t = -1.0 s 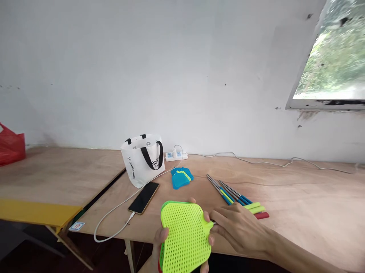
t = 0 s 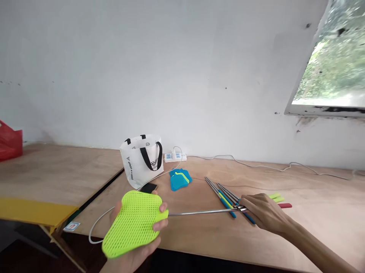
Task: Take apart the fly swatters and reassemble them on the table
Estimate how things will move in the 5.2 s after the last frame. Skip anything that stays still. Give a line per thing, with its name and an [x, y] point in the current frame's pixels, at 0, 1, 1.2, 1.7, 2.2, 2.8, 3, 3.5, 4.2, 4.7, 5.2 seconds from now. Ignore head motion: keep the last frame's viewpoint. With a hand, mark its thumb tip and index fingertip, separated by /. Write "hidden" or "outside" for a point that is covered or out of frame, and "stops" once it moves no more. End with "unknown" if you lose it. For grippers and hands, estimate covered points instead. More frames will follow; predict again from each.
stack of lime, green and red swatter heads: [136, 222] [171, 230] [171, 230] [147, 233] [171, 198] [182, 181] [183, 185] [182, 188] stops
bunch of green and lime swatter handles: [261, 202] [233, 219] [231, 220] [247, 218] [285, 210] [242, 199] [238, 204] [213, 198] [208, 204] stops
red swatter handle: [274, 206] [250, 225] [250, 228] [263, 223] [287, 214] [241, 194] [238, 199] [215, 181] [204, 186] [205, 189] [205, 194]
left hand: [129, 201]/[154, 194] [158, 208]/[183, 201] [160, 209]/[183, 202] [144, 207]/[165, 207] unknown
right hand: [244, 207]/[247, 215] [212, 224]/[214, 229] [211, 226]/[210, 228] [226, 223]/[227, 231] [274, 209]/[270, 216] [238, 173]/[238, 187] [234, 178]/[233, 192] [214, 178]/[213, 186] [208, 182]/[203, 184] [216, 140]/[206, 144] [210, 156]/[205, 166]

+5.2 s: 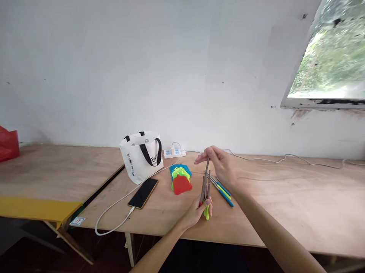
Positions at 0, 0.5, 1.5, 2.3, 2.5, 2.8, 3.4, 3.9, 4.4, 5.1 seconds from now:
bunch of green and lime swatter handles: [206, 197] [206, 198] [207, 196] [207, 196] [206, 196] [206, 197] [210, 188] stops
bunch of blue swatter handles: [237, 193] [237, 193] [237, 193] [237, 193] [237, 193] [237, 193] [228, 187] [229, 189] [225, 187] [224, 188]
red swatter handle: [204, 186] [203, 189] [204, 191] [204, 191] [203, 192] [201, 193] hidden hidden hidden hidden
left hand: [210, 198]/[211, 204] [210, 198]/[211, 205] [212, 199]/[216, 197] [211, 201]/[214, 199] unknown
right hand: [207, 149]/[202, 159] [204, 174]/[203, 177] [205, 192]/[208, 203] [206, 189]/[202, 192] [207, 189]/[203, 191] [214, 191]/[212, 182] [226, 193]/[226, 185] [227, 192]/[224, 185] [220, 195]/[216, 185] [220, 192]/[216, 186]

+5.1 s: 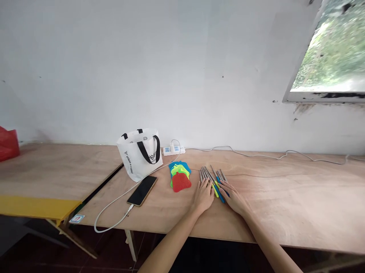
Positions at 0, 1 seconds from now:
left hand: [213, 189]/[214, 181] [222, 199]/[216, 182]

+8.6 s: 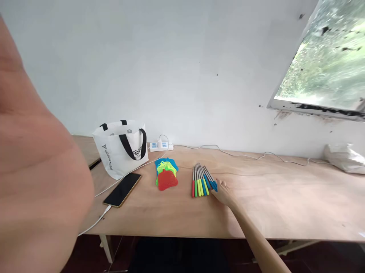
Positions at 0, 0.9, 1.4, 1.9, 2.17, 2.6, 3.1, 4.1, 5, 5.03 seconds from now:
bunch of blue swatter handles: [211, 180] [191, 190] [184, 182] [181, 184] [177, 186] hidden hidden hidden hidden hidden
bunch of blue grips: hidden hidden hidden hidden hidden [179, 214] [228, 179] [243, 186] stops
bunch of metal rods: hidden hidden hidden hidden hidden [162, 165] [176, 184] [188, 184] hidden hidden
right hand: [212, 190]/[215, 181] [192, 194]/[190, 195] [183, 189]/[179, 185] [179, 192]/[176, 192] [177, 189]/[174, 191] [171, 200]/[174, 210] [224, 176]/[223, 182] [198, 182]/[202, 179] [196, 189]/[192, 192] [196, 189]/[192, 193]

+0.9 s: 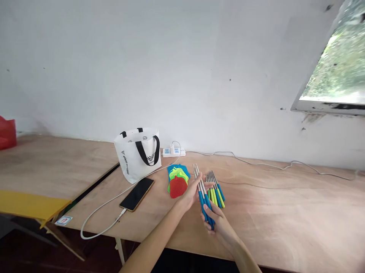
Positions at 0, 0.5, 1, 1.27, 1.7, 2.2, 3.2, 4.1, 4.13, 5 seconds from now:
bunch of blue swatter handles: [204, 199] [196, 189] [193, 192] [189, 194] hidden hidden hidden hidden hidden hidden
bunch of blue and lime swatter handles: [218, 190] [218, 190] [218, 190] [218, 190] [218, 190] [218, 190] [217, 185] [213, 195] [213, 195] [214, 199]
bunch of blue grips: hidden hidden hidden hidden [191, 225] [246, 189] [264, 199] stops
bunch of metal rods: hidden hidden hidden hidden [174, 170] [188, 191] [201, 192] hidden hidden hidden
left hand: [204, 175]/[206, 178] [200, 175]/[202, 177] [197, 183]/[199, 187] [189, 171]/[191, 175] [171, 150]/[170, 159] [195, 173]/[191, 180] [202, 180]/[202, 170] [212, 168]/[217, 171] [212, 169]/[217, 171] [213, 167]/[213, 178]
right hand: [205, 203]/[203, 205] [195, 198]/[191, 192] [191, 200]/[188, 199] [189, 197]/[186, 198] [183, 208]/[186, 219] [241, 185]/[240, 192] [212, 190]/[216, 188] [209, 199]/[205, 201] [209, 199]/[205, 202] [208, 195]/[208, 206]

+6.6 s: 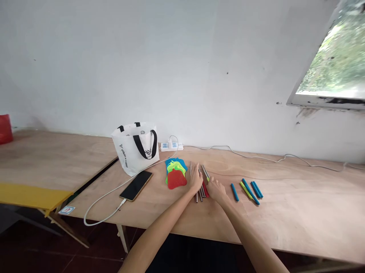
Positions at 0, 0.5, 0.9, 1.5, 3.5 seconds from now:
bunch of green and lime swatter handles: [206, 179] [203, 183] [200, 184] hidden hidden
red swatter handle: [204, 185] [204, 185] [204, 185] [204, 185] [218, 183]
bunch of green and lime grips: hidden hidden hidden [229, 185] [237, 192]
left hand: [202, 173]/[200, 163] [204, 158]/[206, 167] [199, 156]/[200, 170] [195, 165]/[191, 167] [214, 159]/[214, 169]
right hand: [211, 184]/[210, 182] [205, 183]/[202, 187] [201, 184]/[201, 193] [230, 183]/[230, 187] [258, 225]/[251, 234]

